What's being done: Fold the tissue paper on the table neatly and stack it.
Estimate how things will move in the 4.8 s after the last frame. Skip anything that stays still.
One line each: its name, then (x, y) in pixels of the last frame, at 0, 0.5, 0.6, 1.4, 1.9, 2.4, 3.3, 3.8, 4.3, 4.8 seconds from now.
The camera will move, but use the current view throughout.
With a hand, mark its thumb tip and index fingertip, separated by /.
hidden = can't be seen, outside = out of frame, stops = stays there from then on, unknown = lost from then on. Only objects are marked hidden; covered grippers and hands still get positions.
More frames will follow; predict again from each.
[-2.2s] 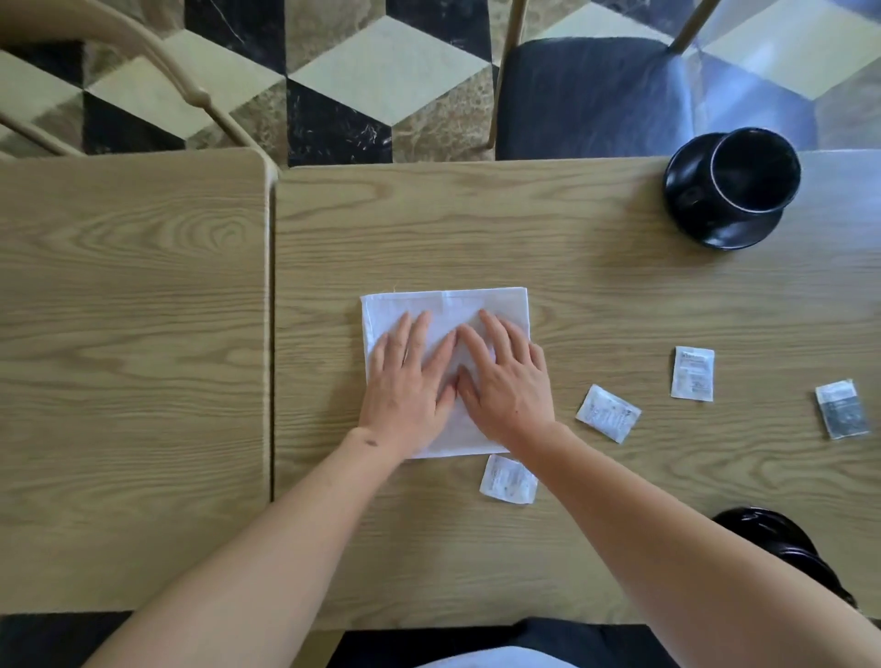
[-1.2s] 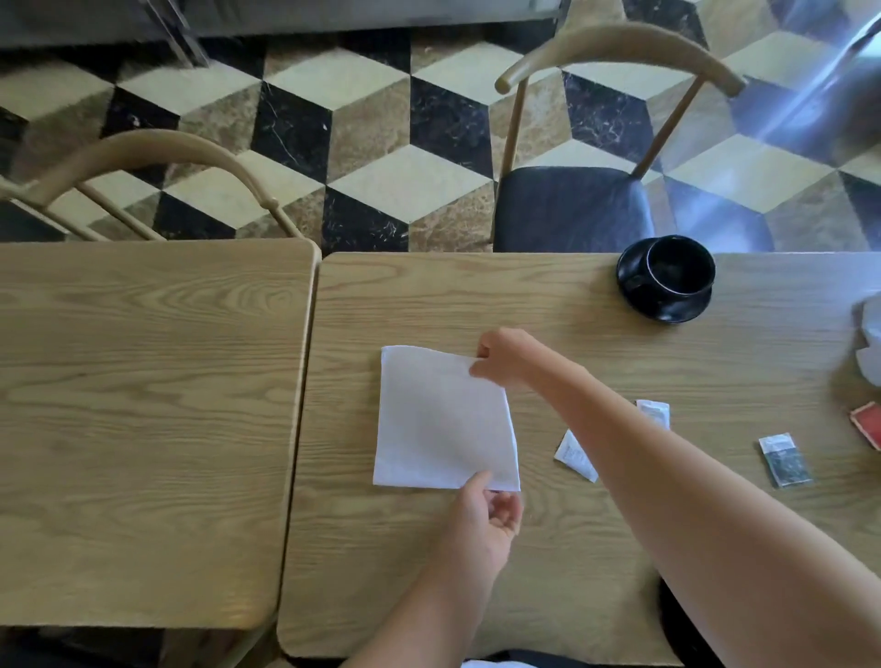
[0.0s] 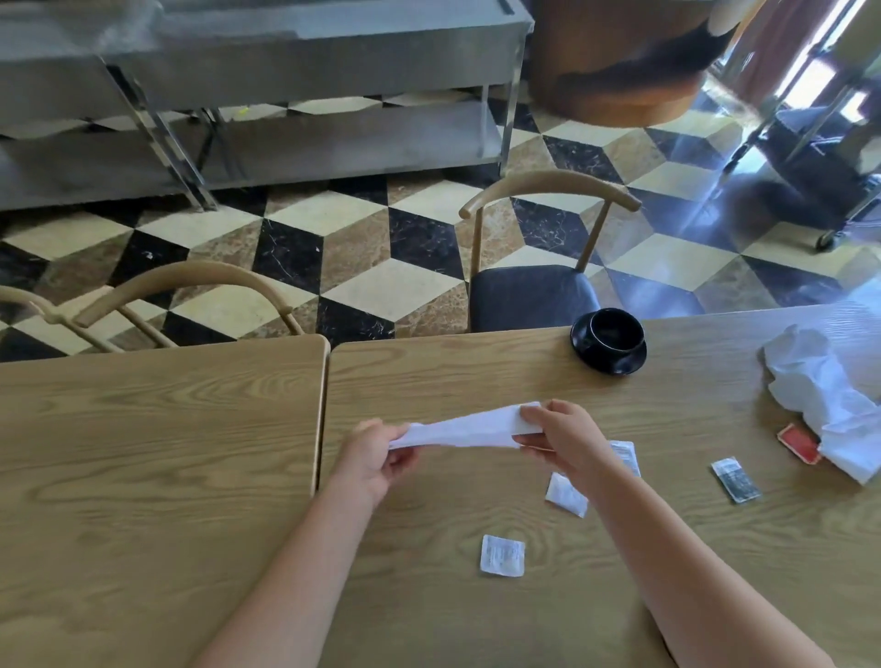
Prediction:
white cloth napkin: (468, 430) (456, 497) (461, 522) (462, 489) (462, 491) (459, 502) (457, 496) (472, 476) (451, 494) (453, 496)
left hand: (410, 431)/(404, 420) (411, 539)/(417, 528) (415, 567)/(419, 566) (420, 490)/(413, 487) (434, 488)/(420, 491) (405, 493)/(412, 507) (405, 486)/(394, 502) (439, 483)/(444, 497) (442, 476)/(434, 520) (438, 471)/(433, 519)
right hand: (523, 411)/(525, 415) (522, 530)/(533, 528) (527, 561)/(535, 554) (501, 490)/(507, 494) (495, 496)/(497, 489) (511, 496)/(521, 511) (506, 468)/(523, 478) (436, 487)/(432, 498) (458, 477)/(459, 505) (459, 475)/(474, 510)

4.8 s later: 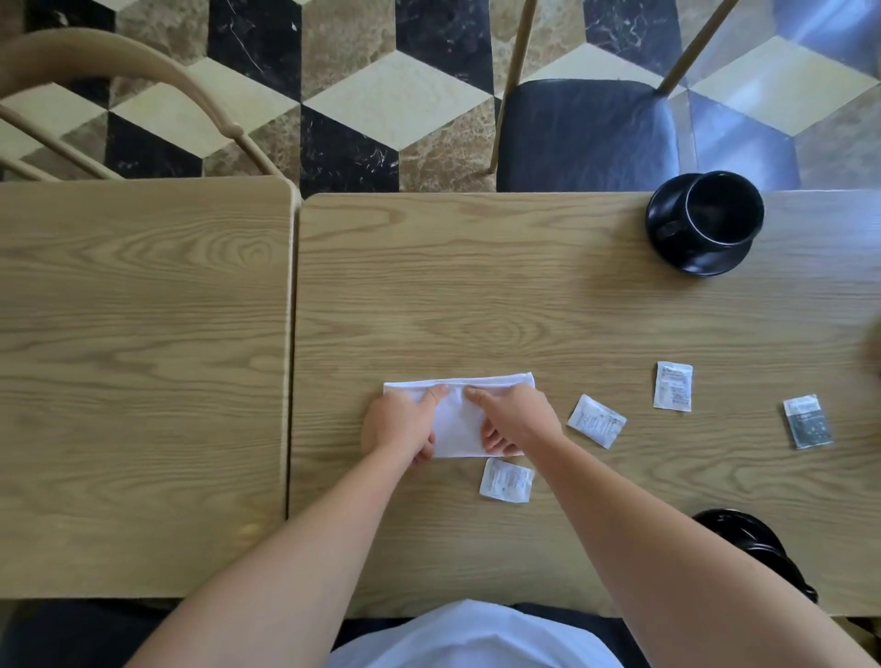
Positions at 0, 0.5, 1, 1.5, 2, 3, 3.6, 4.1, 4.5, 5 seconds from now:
white cloth napkin: (457, 417) (459, 423) (450, 425) (449, 472) (449, 466) (448, 434) (443, 429) (440, 407) (440, 418) (439, 416)
left hand: (442, 385)/(431, 439) (505, 460)/(501, 475) (443, 439)/(462, 429) (418, 495)/(415, 454) (418, 485)/(430, 453) (411, 444)/(407, 462) (413, 406)/(403, 429) (429, 419)/(429, 439) (426, 380)/(445, 414) (419, 377)/(440, 425)
right hand: (467, 394)/(481, 435) (512, 397)/(508, 385) (471, 419)/(488, 426) (477, 523)/(491, 484) (480, 511)/(459, 477) (470, 441)/(476, 459) (466, 425)/(482, 441) (446, 411)/(441, 439) (436, 388)/(438, 428) (443, 386)/(439, 430)

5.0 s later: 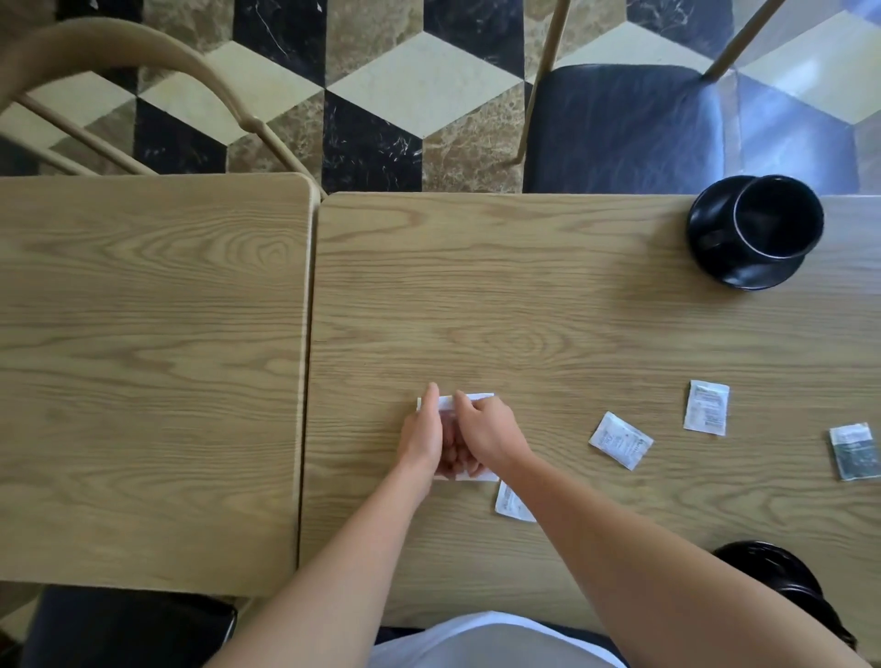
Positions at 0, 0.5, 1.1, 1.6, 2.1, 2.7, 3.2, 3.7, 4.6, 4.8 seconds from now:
white cloth napkin: (454, 430) (457, 422) (456, 436) (492, 449) (591, 563) (598, 544) (602, 535) stops
left hand: (434, 387)/(455, 440) (429, 402)/(442, 456) (435, 480)/(429, 498) (487, 482)/(495, 480) (575, 612)/(575, 585) (595, 591)/(585, 559) (604, 600)/(615, 554) (628, 584)/(635, 547) outside outside
right hand: (459, 398)/(454, 444) (468, 433)/(456, 463) (459, 422)/(474, 387) (501, 482)/(507, 478) (622, 633)/(625, 625) (638, 608)/(649, 593) (615, 613)/(622, 551) (638, 596)/(632, 549) outside outside

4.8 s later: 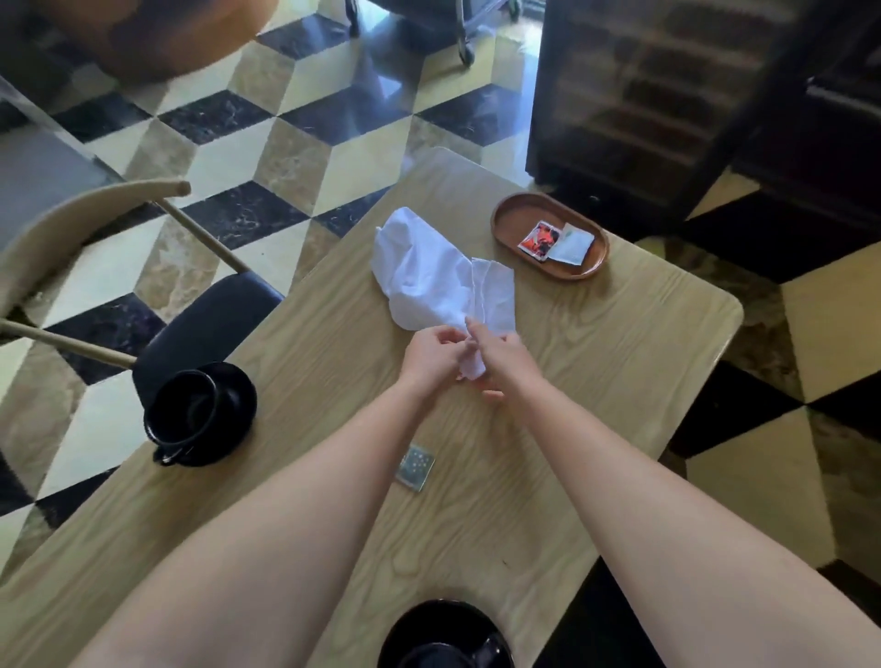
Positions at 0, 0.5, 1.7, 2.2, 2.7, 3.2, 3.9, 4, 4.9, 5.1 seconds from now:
white cloth napkin: (440, 287) (287, 199) outside outside outside outside outside outside outside outside
left hand: (478, 342)/(477, 349) (192, 268)/(204, 285) unknown
right hand: (467, 320)/(475, 345) (237, 259)/(257, 300) outside outside outside outside outside outside (180, 580)/(163, 601) (164, 540)/(149, 560)

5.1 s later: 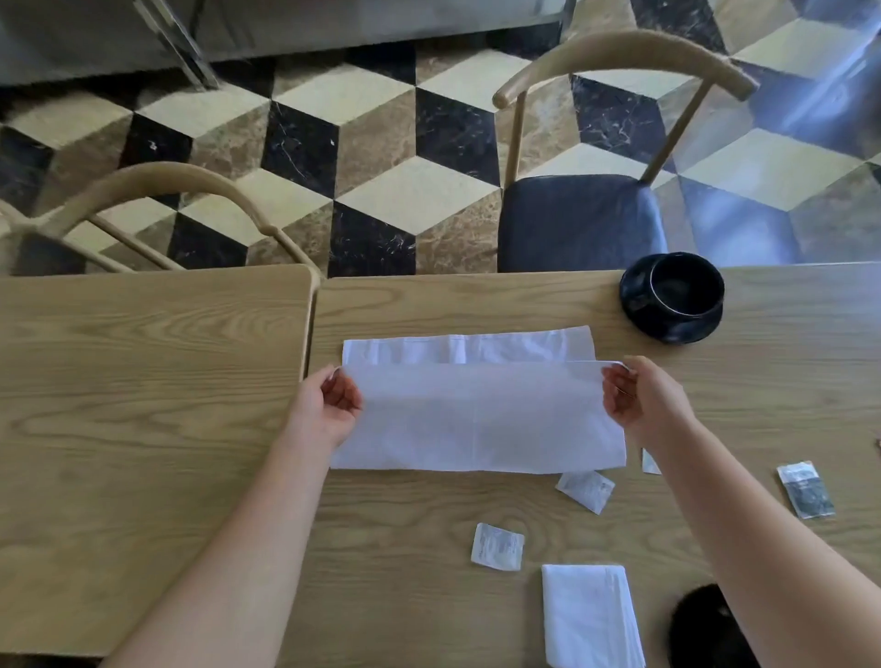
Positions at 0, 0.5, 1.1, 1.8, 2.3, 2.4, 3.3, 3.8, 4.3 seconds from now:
white cloth napkin: (475, 406) (470, 399) (471, 396) (470, 444) (471, 449) (472, 439) (474, 401) stops
left hand: (337, 370)/(334, 375) (342, 360)/(344, 355) (348, 347)/(349, 348) (325, 542)/(328, 550) (329, 530)/(318, 538) (331, 489)/(319, 499) (352, 349)/(360, 353) (342, 351)/(358, 351) (453, 417)/(447, 386)
right hand: (622, 366)/(614, 371) (596, 341)/(591, 343) (590, 336)/(581, 340) (644, 525)/(659, 540) (657, 511)/(655, 522) (644, 465)/(641, 476) (584, 333)/(587, 345) (587, 325)/(584, 340) (461, 413)/(454, 385)

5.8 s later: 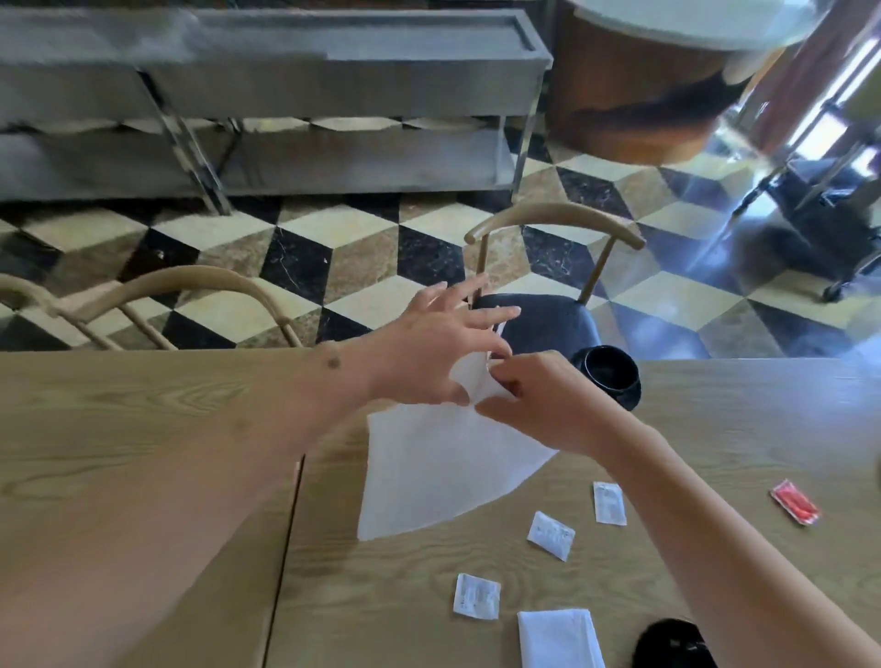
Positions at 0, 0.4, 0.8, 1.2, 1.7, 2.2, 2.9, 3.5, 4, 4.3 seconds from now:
white cloth napkin: (440, 455) (480, 463) (439, 423) (454, 415) (432, 549) (434, 509) (435, 489) stops
left hand: (469, 400)/(510, 353) (424, 363)/(395, 348) (374, 316)/(368, 323) (360, 393)/(355, 389) (377, 625)/(370, 637) (375, 493)/(374, 501) (384, 440)/(382, 443) (430, 500)/(430, 468) (440, 497)/(427, 469) (459, 532)/(460, 541)
right hand: (483, 402)/(519, 408) (493, 379)/(519, 385) (526, 315)/(534, 321) (545, 398)/(546, 403) (517, 624)/(520, 630) (497, 485)/(497, 486) (490, 439)/(486, 442) (446, 500)/(445, 470) (453, 476)/(450, 451) (470, 446)/(474, 431)

